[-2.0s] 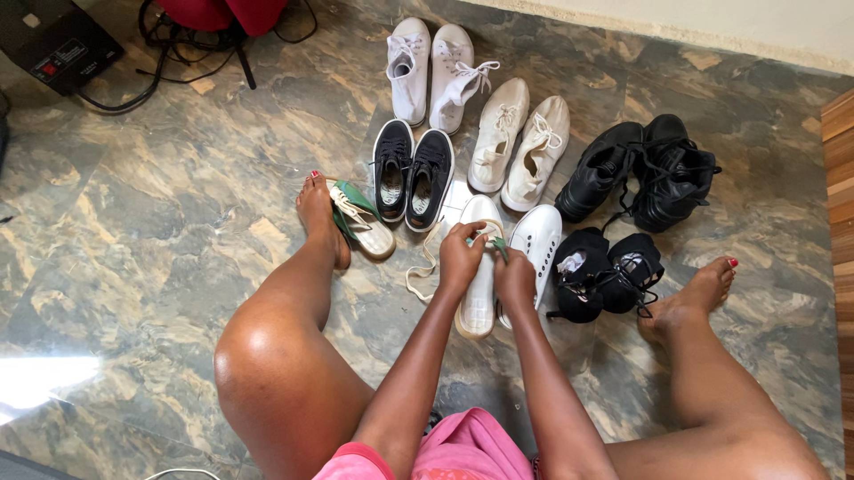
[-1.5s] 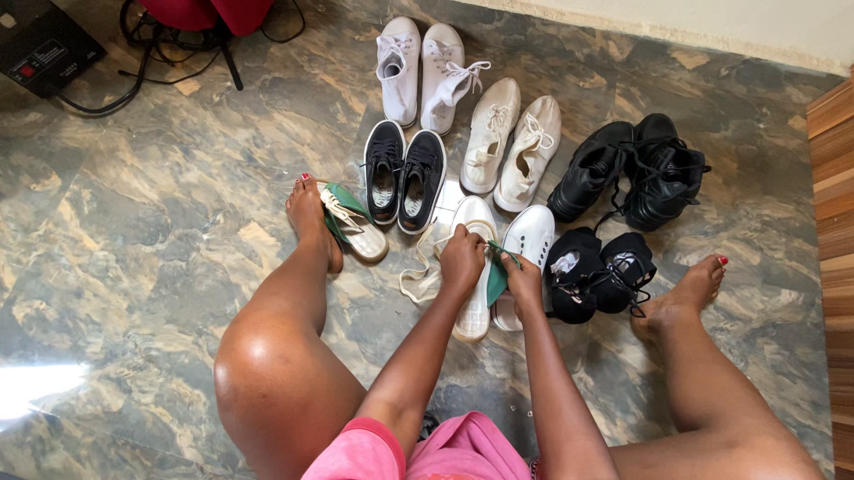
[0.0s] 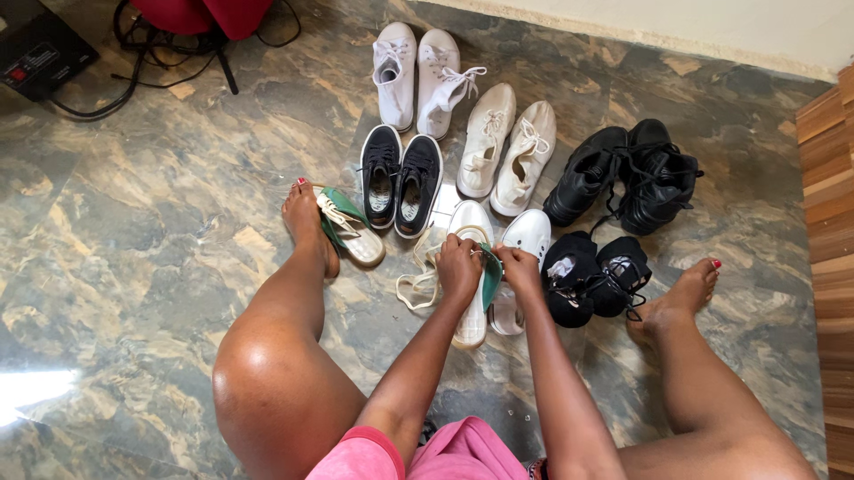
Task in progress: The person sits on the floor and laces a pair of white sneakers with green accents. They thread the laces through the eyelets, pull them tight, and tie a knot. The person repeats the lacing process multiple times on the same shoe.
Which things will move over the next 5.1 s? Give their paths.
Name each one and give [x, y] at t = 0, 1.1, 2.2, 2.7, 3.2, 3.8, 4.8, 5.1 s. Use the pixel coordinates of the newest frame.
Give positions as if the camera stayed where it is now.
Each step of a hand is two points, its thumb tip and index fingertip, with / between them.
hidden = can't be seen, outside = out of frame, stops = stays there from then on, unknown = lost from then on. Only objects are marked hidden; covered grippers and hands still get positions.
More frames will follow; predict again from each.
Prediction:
cream shoelace: [434, 267] [477, 247] [474, 246] stops
left hand: [478, 254]/[475, 250] [463, 270]/[440, 242] [453, 275]/[449, 258] [460, 256]/[451, 260] [455, 254]/[453, 253] [455, 255]/[453, 253] [458, 252]/[458, 251] [457, 249]/[454, 244]
right hand: [498, 246]/[491, 251] [613, 220]/[606, 221] [575, 218]/[570, 216] [565, 230]/[560, 229] [488, 254]/[475, 241] [483, 256]/[487, 254] [490, 245]/[496, 246] [495, 252]/[499, 245]

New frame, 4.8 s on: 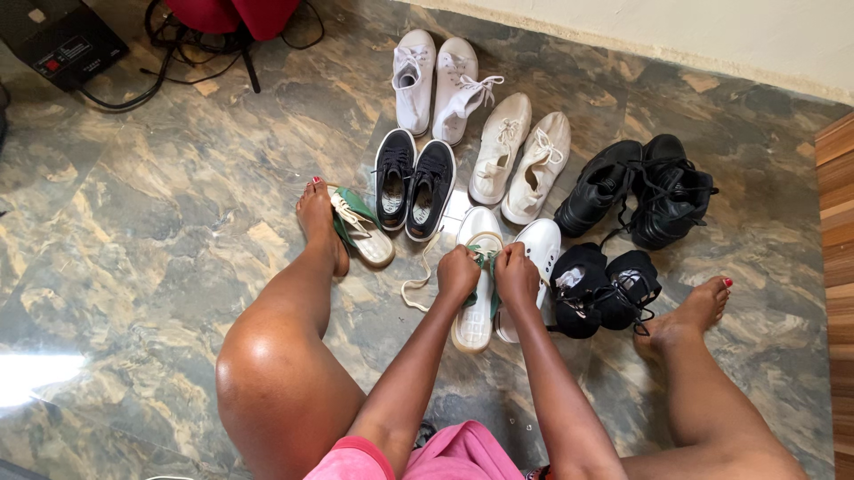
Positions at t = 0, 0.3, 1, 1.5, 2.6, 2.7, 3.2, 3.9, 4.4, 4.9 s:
cream shoelace: [482, 259] [483, 255] [507, 250] [504, 248] [493, 241] [493, 241] [497, 248] [482, 257] [471, 256] [471, 257]
left hand: [470, 256]/[471, 255] [470, 253]/[467, 248] [497, 258]/[505, 252] [482, 236]/[489, 232] [426, 225]/[432, 212] [426, 223]/[430, 211] [495, 234]/[503, 226] [487, 278]/[481, 265] [469, 261]/[467, 256] [468, 261]/[466, 257]
right hand: [503, 251]/[509, 252] [508, 258]/[512, 251] [533, 231]/[524, 228] [571, 235]/[565, 231] [555, 248]/[558, 245] [558, 252]/[557, 247] [513, 235]/[505, 221] [494, 247]/[499, 246] [489, 257]/[487, 255] [485, 263]/[485, 260]

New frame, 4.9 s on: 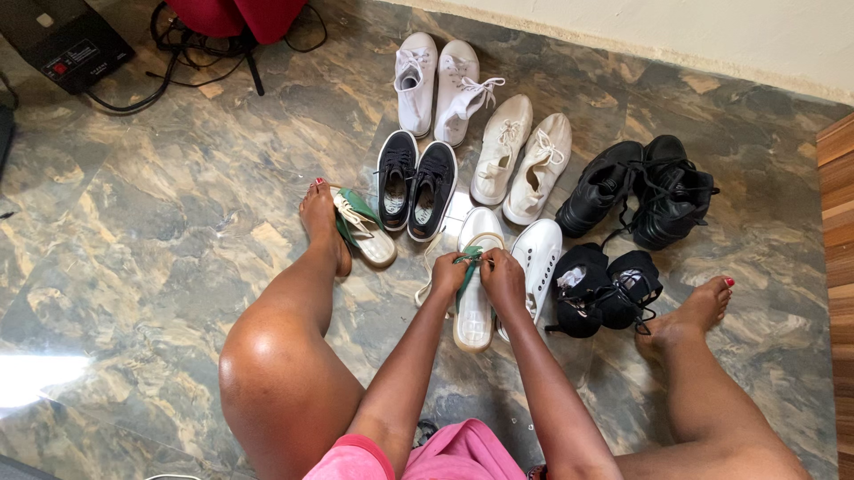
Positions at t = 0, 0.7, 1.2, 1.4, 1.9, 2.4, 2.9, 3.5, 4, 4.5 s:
left hand: [469, 260]/[468, 256] [470, 253]/[472, 259] [476, 258]/[481, 255] [479, 257]/[478, 256] [452, 238]/[453, 239] [462, 256]/[463, 250] [444, 238]/[443, 244] [469, 257]/[467, 250] [431, 239]/[440, 243] [436, 252]/[432, 260]
right hand: [486, 262]/[487, 259] [487, 262]/[488, 258] [491, 262]/[492, 258] [490, 260]/[490, 255] [491, 271]/[498, 254] [496, 273]/[504, 264] stops

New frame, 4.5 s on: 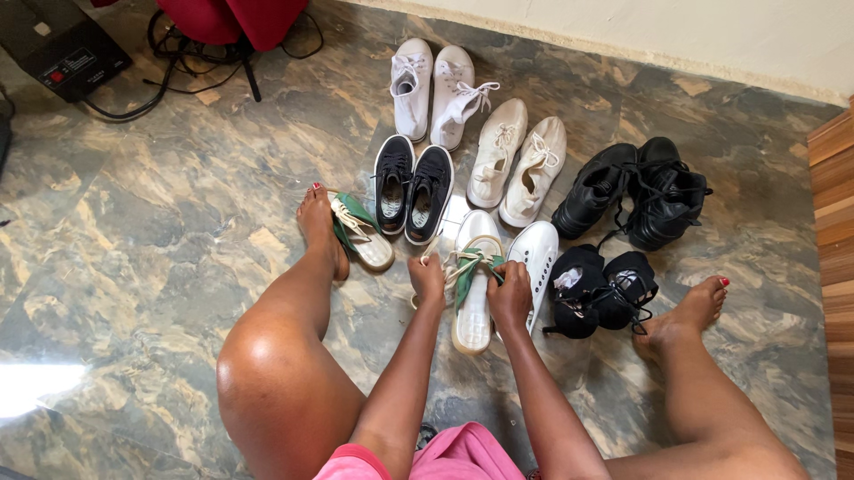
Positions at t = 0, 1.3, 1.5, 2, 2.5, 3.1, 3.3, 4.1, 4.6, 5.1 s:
cream shoelace: [462, 263] [439, 263] [438, 262] [460, 246] [479, 230] [479, 254] [482, 248] [467, 256] [468, 260] [446, 268]
left hand: [432, 254]/[428, 262] [462, 256]/[459, 256] [462, 261]/[457, 257] [445, 222]/[438, 218] [464, 204]/[469, 194] [436, 247]/[432, 241] [475, 244]/[479, 226] [495, 251]/[500, 239] [495, 253]/[495, 245] [485, 252]/[485, 249]
right hand: [494, 278]/[499, 271] [493, 271]/[500, 269] [492, 272]/[499, 269] [494, 272]/[501, 268] [469, 252]/[463, 248] [536, 240]/[536, 232] [504, 245]/[501, 241] [499, 248]/[498, 241] [503, 245]/[501, 240] [486, 284]/[496, 267]

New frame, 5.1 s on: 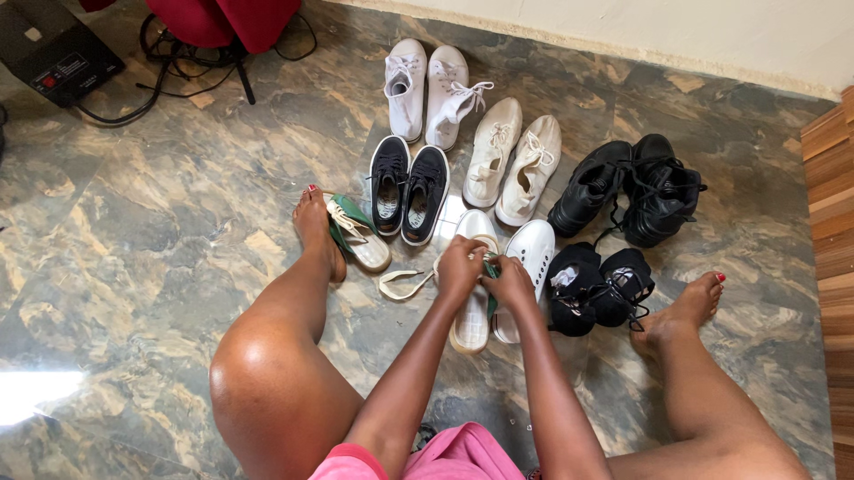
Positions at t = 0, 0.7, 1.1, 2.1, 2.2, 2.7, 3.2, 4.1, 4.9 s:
cream shoelace: [443, 265] [443, 260] [443, 261] [446, 259] [446, 261] [489, 260] [482, 256] stops
left hand: [483, 250]/[483, 246] [483, 263]/[480, 259] [486, 263]/[484, 258] [487, 268]/[489, 262] [481, 268]/[488, 259] [474, 279]/[463, 250] [473, 279]/[450, 254] [473, 269]/[463, 238] [471, 270]/[473, 256]
right hand: [483, 281]/[493, 265] [496, 266]/[493, 265] [496, 266]/[493, 264] [501, 259]/[496, 261] [503, 258]/[500, 261] [616, 242]/[604, 243] [499, 264]/[501, 260] [540, 250]/[549, 241] [540, 246]/[537, 244]

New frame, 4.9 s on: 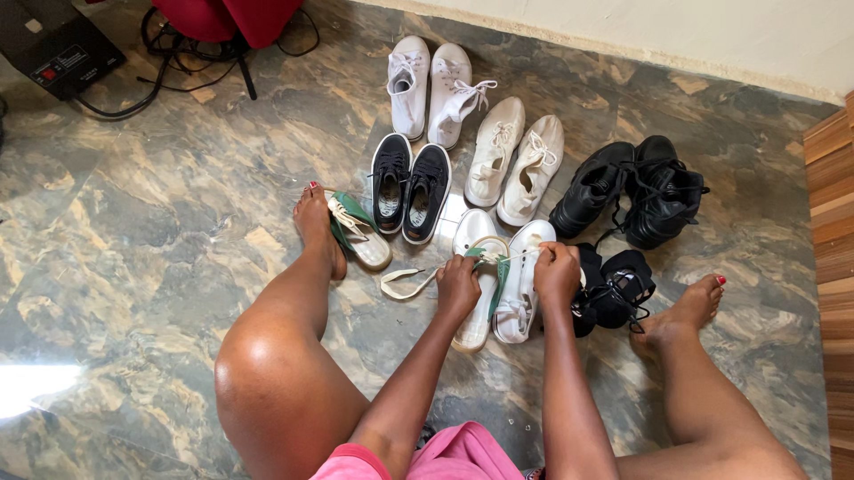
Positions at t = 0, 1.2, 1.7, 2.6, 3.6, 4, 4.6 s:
left hand: [475, 274]/[477, 260] [462, 261]/[461, 262] [466, 261]/[463, 264] [459, 249]/[460, 247] [483, 259]/[460, 241] [477, 268]/[465, 255] [523, 280]/[524, 260]
right hand: [545, 250]/[541, 247] [502, 273]/[504, 281] [505, 266]/[504, 271] [502, 259]/[505, 256] [484, 269]/[508, 247] [498, 262]/[503, 265] [529, 227]/[523, 220]

